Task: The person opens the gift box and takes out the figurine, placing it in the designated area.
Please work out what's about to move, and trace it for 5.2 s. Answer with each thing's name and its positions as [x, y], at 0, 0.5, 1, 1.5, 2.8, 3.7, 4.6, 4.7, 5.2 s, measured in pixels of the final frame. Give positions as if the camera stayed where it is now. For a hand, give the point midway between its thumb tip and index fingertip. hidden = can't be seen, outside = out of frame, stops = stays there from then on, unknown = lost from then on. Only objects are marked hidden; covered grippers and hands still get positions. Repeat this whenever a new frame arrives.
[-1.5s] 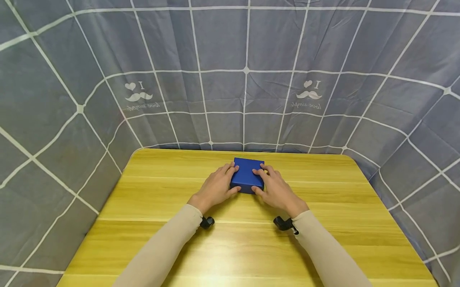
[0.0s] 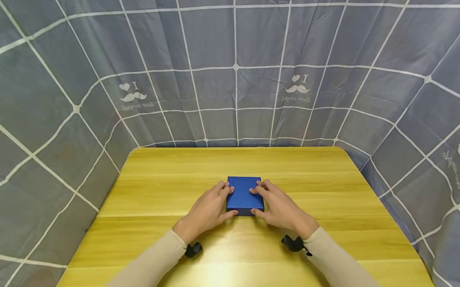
blue gift box lid with white lining: [244, 193] [244, 201] [244, 203] [244, 202] [246, 193] [234, 183] [211, 178] [209, 178] [200, 177]
blue gift box base with small toys: [244, 212] [243, 222] [238, 221] [236, 209] stops
left hand: [233, 200] [233, 209] [231, 209] [229, 204] [232, 195] [222, 181] [195, 171] [193, 171] [185, 173]
right hand: [248, 201] [248, 210] [250, 212] [251, 206] [253, 195] [246, 186] [225, 175] [223, 175] [214, 178]

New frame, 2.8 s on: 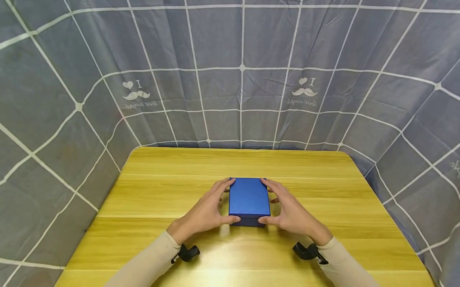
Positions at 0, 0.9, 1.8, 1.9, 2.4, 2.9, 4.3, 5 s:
blue gift box lid with white lining: [249, 197] [238, 186] [215, 180] [213, 180] [203, 179] [196, 182] [196, 187] [196, 188]
left hand: [235, 199] [225, 185] [199, 174] [197, 173] [188, 174] [181, 177] [179, 193] [186, 194]
right hand: [257, 199] [251, 189] [229, 178] [227, 178] [217, 181] [210, 183] [202, 198] [204, 200]

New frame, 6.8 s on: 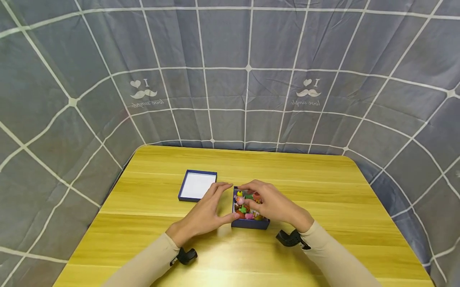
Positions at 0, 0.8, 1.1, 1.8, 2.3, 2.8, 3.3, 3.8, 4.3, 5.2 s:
left hand: [233, 200] [243, 201] stops

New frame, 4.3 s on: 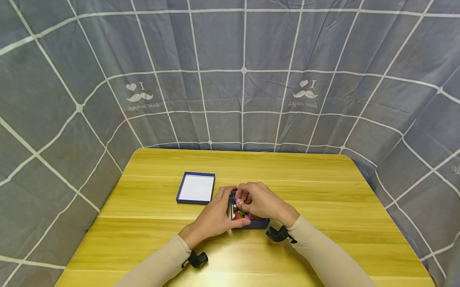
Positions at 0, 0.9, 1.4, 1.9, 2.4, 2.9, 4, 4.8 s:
small pink figurine: [239, 202] [242, 200] [247, 195] [256, 189] [266, 183] [272, 183] [272, 189] [272, 188]
right hand: [237, 204] [239, 202] [243, 197] [253, 190] [263, 183] [268, 183] [270, 189] [269, 188]

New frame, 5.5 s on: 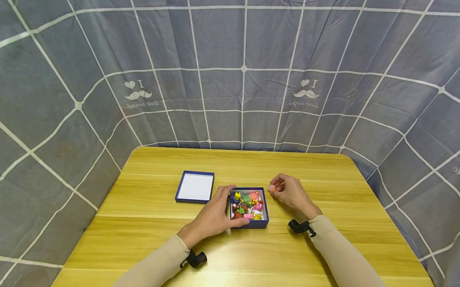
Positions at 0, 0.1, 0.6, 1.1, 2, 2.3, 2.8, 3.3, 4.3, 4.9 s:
right hand: [269, 189] [270, 189] [269, 189] [269, 188] [268, 186] [269, 186] [272, 181] [263, 182] [239, 198] [234, 201]

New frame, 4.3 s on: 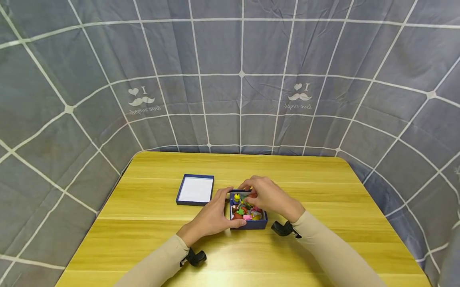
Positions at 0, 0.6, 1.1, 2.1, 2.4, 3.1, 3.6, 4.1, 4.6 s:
yellow and blue figurine: [236, 199] [236, 199] [236, 200] [236, 198] [237, 197] [237, 194] [239, 192] [241, 191] [246, 189]

